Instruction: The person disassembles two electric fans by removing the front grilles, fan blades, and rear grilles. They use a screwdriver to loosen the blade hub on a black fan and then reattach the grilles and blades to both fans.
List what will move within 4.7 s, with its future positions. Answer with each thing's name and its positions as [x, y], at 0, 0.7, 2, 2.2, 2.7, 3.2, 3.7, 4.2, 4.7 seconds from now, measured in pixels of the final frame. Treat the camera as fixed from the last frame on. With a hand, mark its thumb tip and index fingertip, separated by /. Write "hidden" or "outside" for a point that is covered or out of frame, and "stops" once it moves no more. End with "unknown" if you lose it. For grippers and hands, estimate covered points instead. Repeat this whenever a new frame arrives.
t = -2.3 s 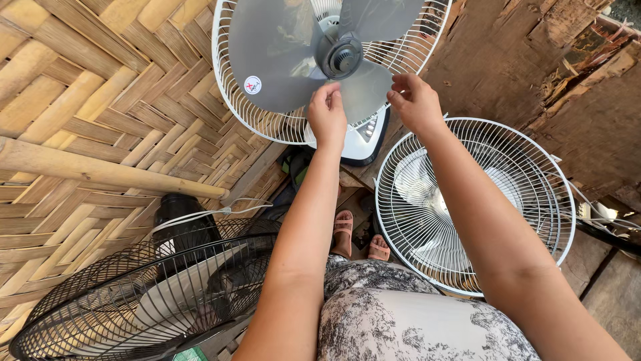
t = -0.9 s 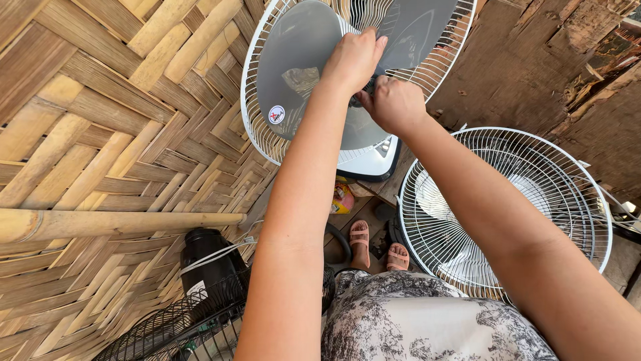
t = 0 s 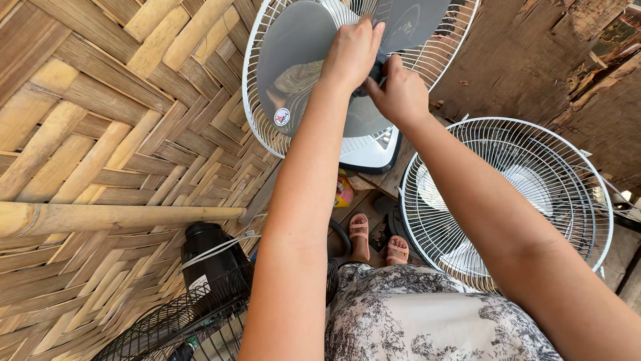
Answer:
gray three-blade fan propeller: [359, 68] [357, 70] [366, 73] [369, 75] [367, 78] [365, 80] stops
dark gray blade cap: [377, 72] [373, 79] [379, 87] [384, 85] [381, 89] [378, 92] stops
left hand: [383, 23]/[369, 30] [382, 24]/[368, 33] [386, 32]/[373, 43] [388, 34]/[375, 43] [385, 37]/[373, 46] [384, 38]/[372, 49] stops
right hand: [364, 80]/[386, 73] [368, 70]/[389, 73] [367, 101]/[390, 80] [372, 87]/[391, 91] [370, 94]/[391, 86] [369, 99]/[394, 84] [368, 109]/[387, 81] [367, 110]/[382, 86] [365, 99]/[386, 89]

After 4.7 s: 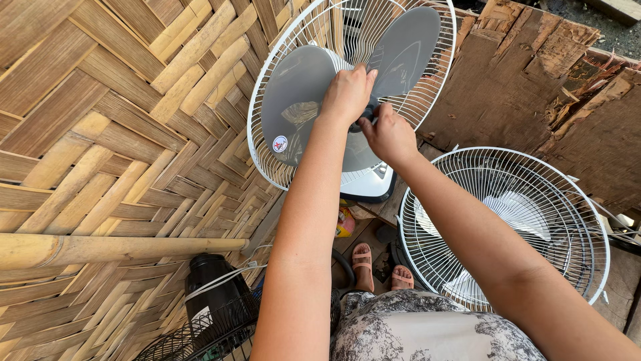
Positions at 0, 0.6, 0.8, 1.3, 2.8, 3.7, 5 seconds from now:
gray three-blade fan propeller: [356, 104] [358, 103] [359, 103] [328, 102] [303, 88] [366, 94] [401, 149]
dark gray blade cap: [368, 116] [370, 120] [370, 119] [417, 131] hidden hidden hidden
left hand: [375, 70]/[364, 78] [377, 71]/[365, 77] [377, 69]/[365, 75] [341, 69]/[325, 66] [349, 165]/[346, 159] [354, 106]/[352, 76] [387, 140]/[383, 139]
right hand: [359, 121]/[378, 112] [359, 135]/[378, 116] [362, 131]/[381, 120] [417, 140]/[425, 129] [419, 173]/[434, 158] [361, 110]/[379, 90] [403, 148]/[413, 142]

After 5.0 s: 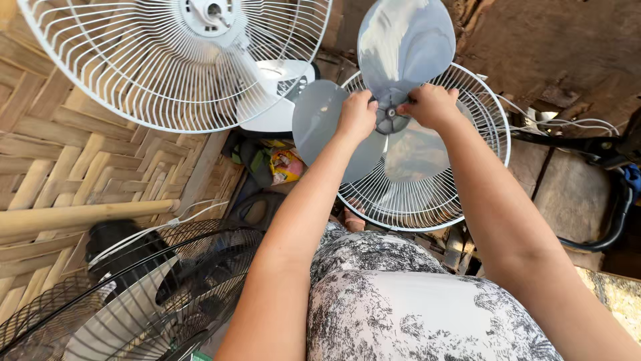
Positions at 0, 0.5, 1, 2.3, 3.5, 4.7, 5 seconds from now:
gray three-blade fan propeller: [391, 112] [409, 137] [402, 146] [253, 213] stops
white grille lock nut: [211, 9] [211, 9] [211, 9] [222, 69] [244, 77] [242, 82] [256, 84]
white wire rear fan grille: [180, 30] [180, 30] [180, 30] [270, 52] [293, 62] [285, 65] [289, 66]
left hand: [376, 103]/[373, 102] [388, 141]/[393, 132] [374, 147]/[371, 140] outside outside outside outside
right hand: [398, 112]/[410, 105] [420, 137]/[429, 139] [415, 133]/[426, 119] [287, 66]/[299, 85] [316, 62]/[309, 98] [325, 59]/[316, 91] [328, 95]/[320, 102]

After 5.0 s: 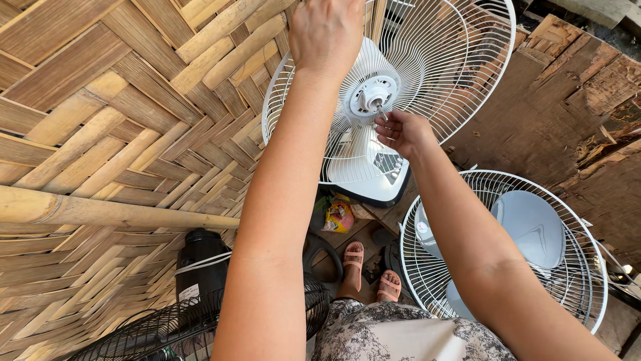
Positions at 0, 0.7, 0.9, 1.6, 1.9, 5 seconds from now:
white grille lock nut: [374, 98] [376, 96] [375, 98] [376, 108] [374, 102] [381, 109]
right hand: [396, 108]/[387, 116] [387, 105]/[357, 115] [390, 99]/[359, 114] [364, 101]/[374, 122] [361, 98]/[375, 117] [379, 133]/[402, 119]

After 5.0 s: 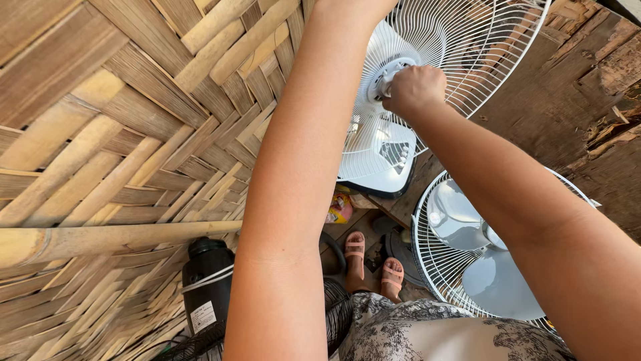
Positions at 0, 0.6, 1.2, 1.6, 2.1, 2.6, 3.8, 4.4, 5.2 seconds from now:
white grille lock nut: [391, 84] [384, 72] [362, 63] [362, 67] [380, 69] [386, 74] [376, 65] [374, 70] [377, 72]
white wire rear fan grille: hidden [408, 51] [386, 44] [392, 39] [410, 41] [416, 53] [404, 47] [400, 54] [401, 56]
right hand: [386, 110]/[411, 97] [406, 72]/[399, 86] [351, 73]/[368, 65] [373, 55]/[363, 89] [364, 74]/[381, 92] [384, 68]/[388, 88] [381, 58]/[388, 65] [378, 57]/[381, 67] [368, 81]/[395, 52]

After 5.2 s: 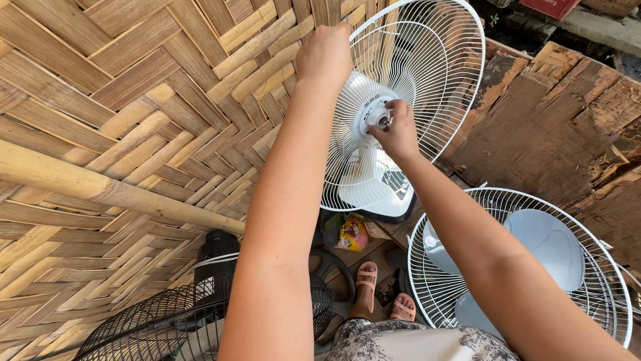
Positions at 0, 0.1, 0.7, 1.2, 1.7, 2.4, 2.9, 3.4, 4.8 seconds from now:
left hand: [334, 50]/[346, 40] [334, 52]/[345, 40] [341, 49]/[348, 42] [340, 48]/[347, 44] [340, 47]/[348, 45] [334, 51]/[340, 45] [330, 52]/[337, 48] stops
right hand: [371, 123]/[394, 102] [377, 118]/[395, 112] [386, 110]/[395, 114] [388, 105]/[395, 112] [389, 103]/[401, 109] [377, 112]/[394, 103] [371, 120]/[389, 102] [372, 111]/[395, 99] [371, 118]/[389, 103]

